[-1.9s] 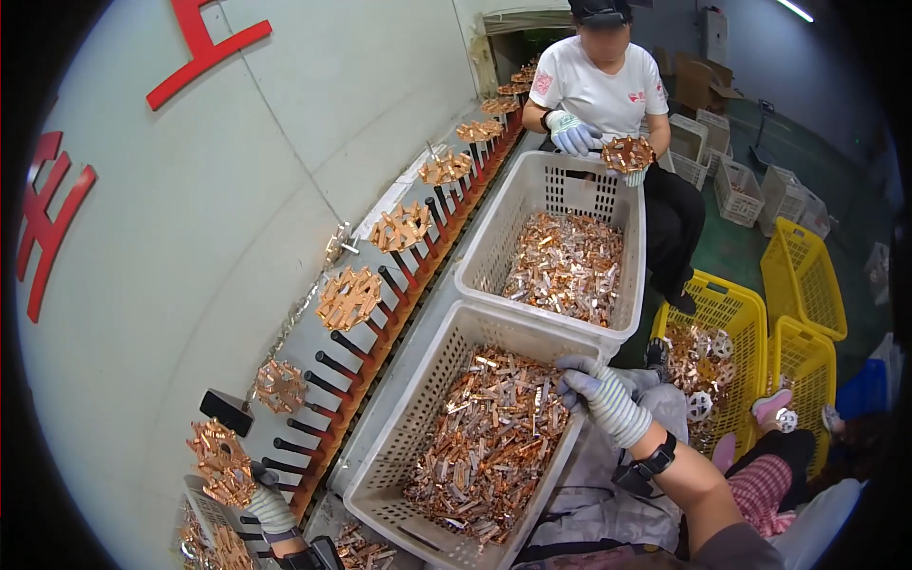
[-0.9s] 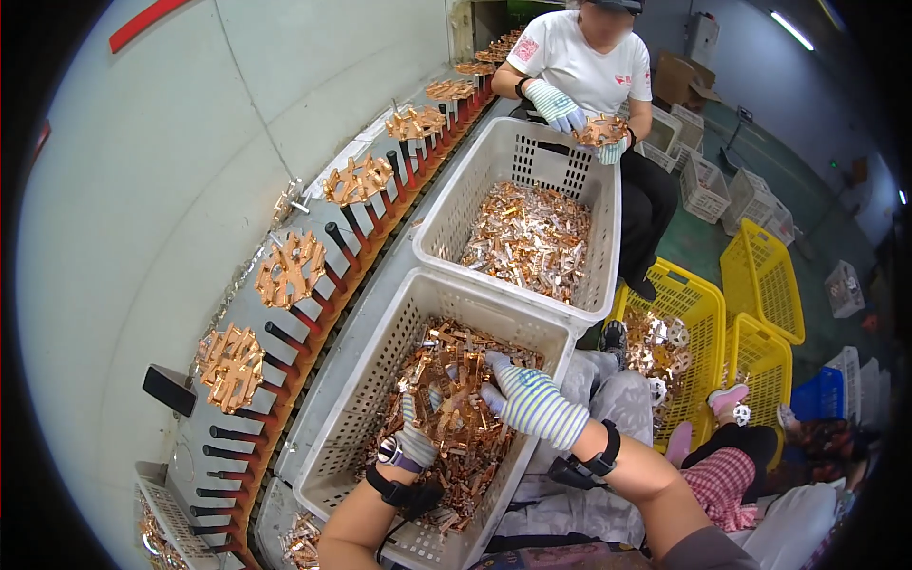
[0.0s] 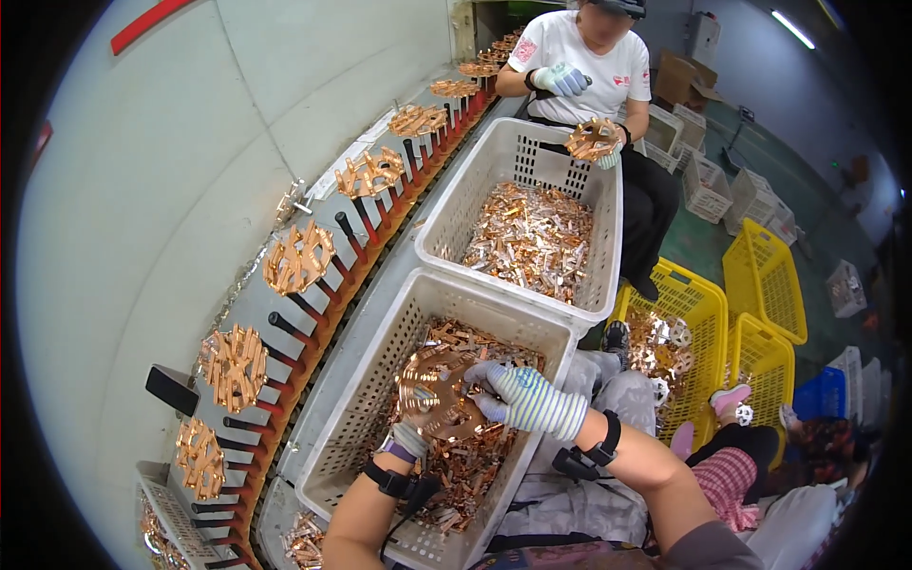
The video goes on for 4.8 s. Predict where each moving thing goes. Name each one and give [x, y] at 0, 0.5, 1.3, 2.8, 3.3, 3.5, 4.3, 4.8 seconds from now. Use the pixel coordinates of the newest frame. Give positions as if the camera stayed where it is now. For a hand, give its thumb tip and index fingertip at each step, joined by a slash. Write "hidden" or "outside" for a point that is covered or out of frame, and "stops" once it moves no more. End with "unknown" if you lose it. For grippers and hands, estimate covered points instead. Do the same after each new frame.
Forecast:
round metal fixture disc with copper clips: [442, 393] [434, 383] [453, 394] [454, 394] [456, 390] [447, 404] [474, 433] [482, 439]
left hand: [447, 387]/[459, 360] [441, 391]/[451, 371] [440, 386]/[460, 383] [458, 393]/[459, 385] [455, 402]/[449, 369] [437, 386]/[446, 369] [451, 407]/[475, 398] [450, 400]/[478, 393]
right hand: [485, 393]/[474, 373] [479, 402]/[474, 375] [444, 416]/[431, 395] [455, 382]/[453, 353] [499, 375]/[491, 359] [469, 400]/[472, 367] [449, 462]/[442, 420] [457, 424]/[452, 398]

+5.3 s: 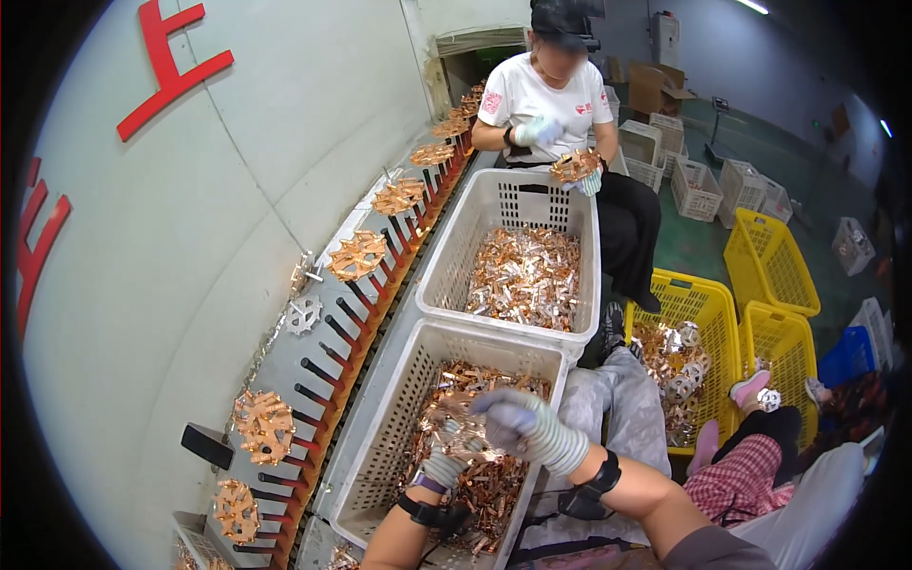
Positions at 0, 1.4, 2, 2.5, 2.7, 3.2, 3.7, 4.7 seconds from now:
round metal fixture disc with copper clips: [465, 426] [576, 377] [590, 353] [681, 292] hidden hidden hidden hidden
round metal fixture disc with copper clips: hidden [343, 353] [296, 358] [454, 385] [459, 396] [468, 401] [449, 403] [471, 414]
left hand: [460, 424]/[474, 410] [372, 348]/[374, 349] [347, 400]/[354, 388] [456, 390]/[450, 372] [443, 390]/[451, 376] [444, 391]/[463, 384] [441, 387]/[460, 381] [439, 396]/[459, 386]
right hand: [495, 411]/[474, 412] [605, 424]/[593, 412] [570, 380]/[546, 379] [587, 314]/[571, 310] [467, 346]/[467, 334] [462, 364]/[459, 352] [462, 376]/[460, 360] [459, 369]/[454, 365]

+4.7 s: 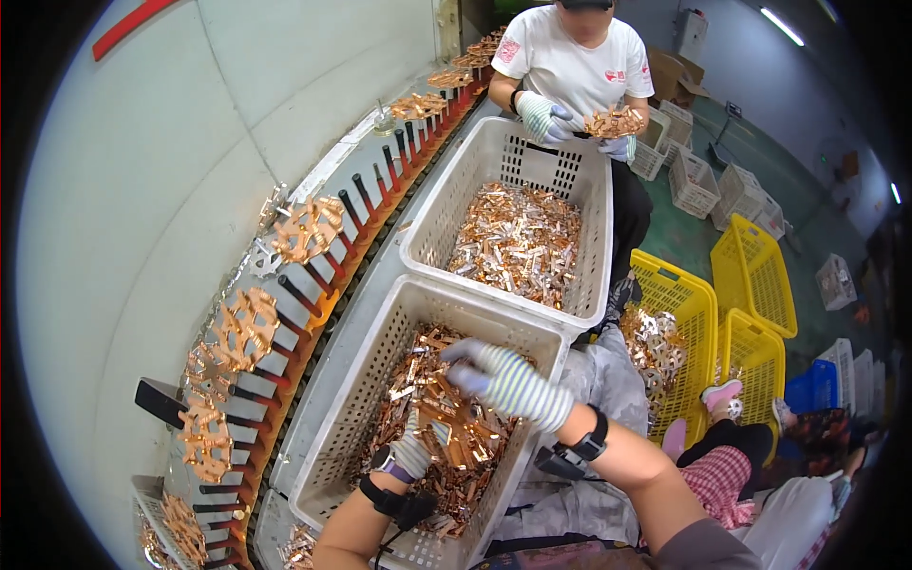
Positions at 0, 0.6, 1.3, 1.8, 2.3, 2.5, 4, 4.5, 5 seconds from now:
round metal fixture disc with copper clips: [459, 423] [465, 440] [430, 410] [429, 407] [433, 414] [407, 413] [421, 406] [397, 392] [442, 399]
left hand: [419, 397]/[445, 387] [465, 450]/[468, 409] [392, 395]/[408, 382] [451, 443]/[443, 382] [448, 412]/[438, 374] [424, 409]/[419, 383] [447, 419]/[435, 372] [431, 420]/[416, 369] [398, 408]/[409, 391]
right hand: [454, 374]/[446, 367] [426, 398]/[422, 383] [445, 385]/[445, 368] [462, 392]/[462, 374] [468, 390]/[465, 379] [461, 414]/[455, 405] [467, 377]/[460, 378] [465, 392]/[460, 384] [448, 390]/[448, 384]

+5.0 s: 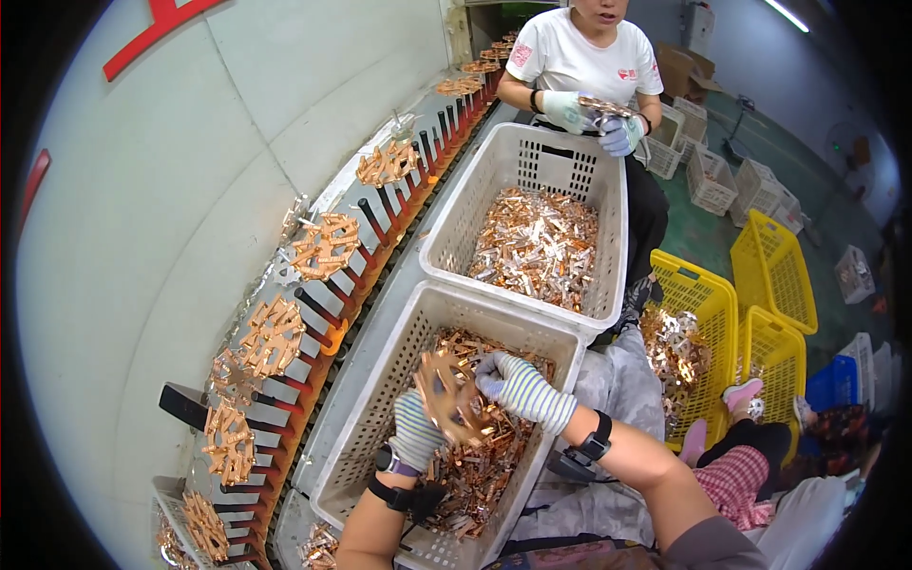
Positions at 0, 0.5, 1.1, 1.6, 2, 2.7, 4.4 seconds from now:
round metal fixture disc with copper clips: [450, 399] [387, 401] [452, 416] [774, 299] hidden hidden hidden
round metal fixture disc with copper clips: hidden hidden hidden hidden [483, 102] [384, 160] [488, 444]
left hand: [410, 409]/[421, 393] [414, 413]/[419, 380] [480, 442]/[488, 415] [526, 400]/[521, 377] [513, 277]/[499, 258] [412, 188]/[391, 180] [435, 414]/[435, 380]
right hand: [456, 391]/[457, 384] [464, 424]/[464, 423] [481, 439]/[468, 419] [726, 287]/[697, 270] [588, 408]/[579, 389] [577, 377]/[569, 356] [477, 411]/[468, 397]

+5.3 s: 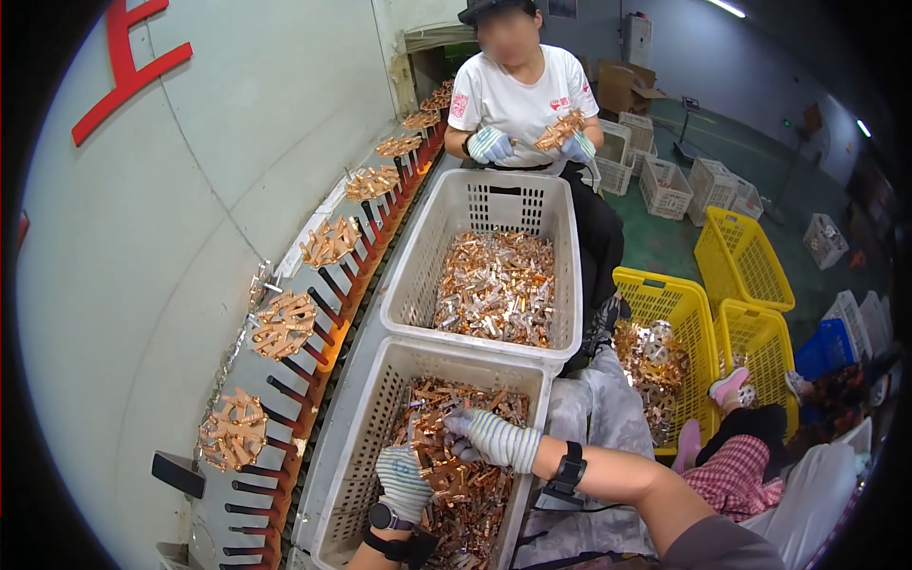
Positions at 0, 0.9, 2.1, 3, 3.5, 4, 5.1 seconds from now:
round metal fixture disc with copper clips: [445, 453] [457, 464] [401, 447] [403, 445] [398, 439] [429, 446] [434, 457]
left hand: [444, 462]/[436, 449] [455, 464]/[451, 455] [387, 444]/[423, 428] [430, 460]/[416, 427] [424, 449]/[417, 421] [456, 462]/[444, 428] [436, 453]/[440, 426]
right hand: [445, 420]/[443, 424] [445, 413]/[441, 413] [459, 452]/[452, 443] [445, 468]/[438, 455] [460, 462]/[452, 459] [453, 473]/[451, 459] [451, 454]/[441, 437]

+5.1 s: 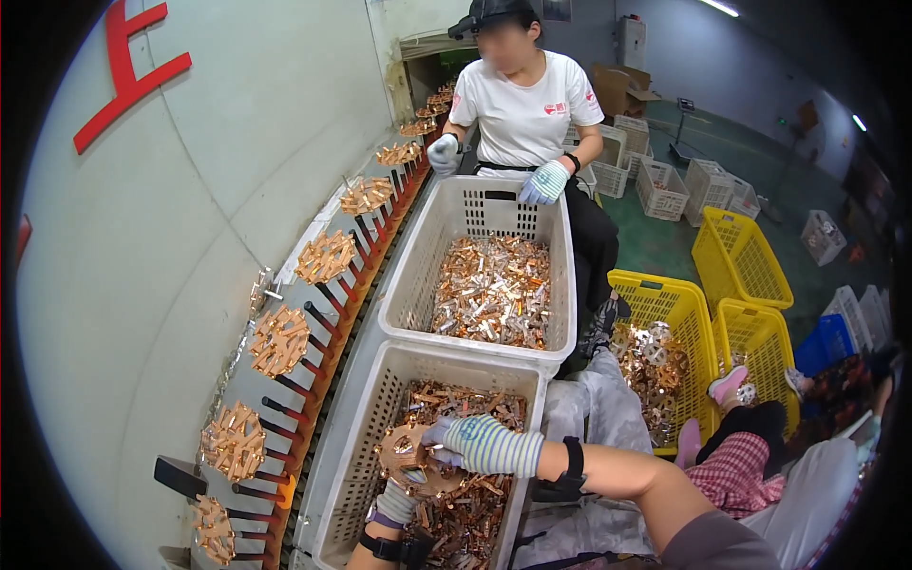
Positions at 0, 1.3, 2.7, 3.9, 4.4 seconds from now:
round metal fixture disc with copper clips: [420, 457] [397, 463] [733, 363] hidden hidden
round metal fixture disc with copper clips: hidden hidden [258, 412] [402, 450] [386, 458]
left hand: [423, 454]/[426, 427] [426, 478]/[416, 440] [259, 417]/[268, 415] [367, 440]/[398, 418] [363, 434]/[394, 419]
right hand: [436, 454]/[427, 437] [424, 454]/[420, 447] [632, 406]/[615, 402] [416, 428]/[423, 413] [444, 442]/[438, 438]

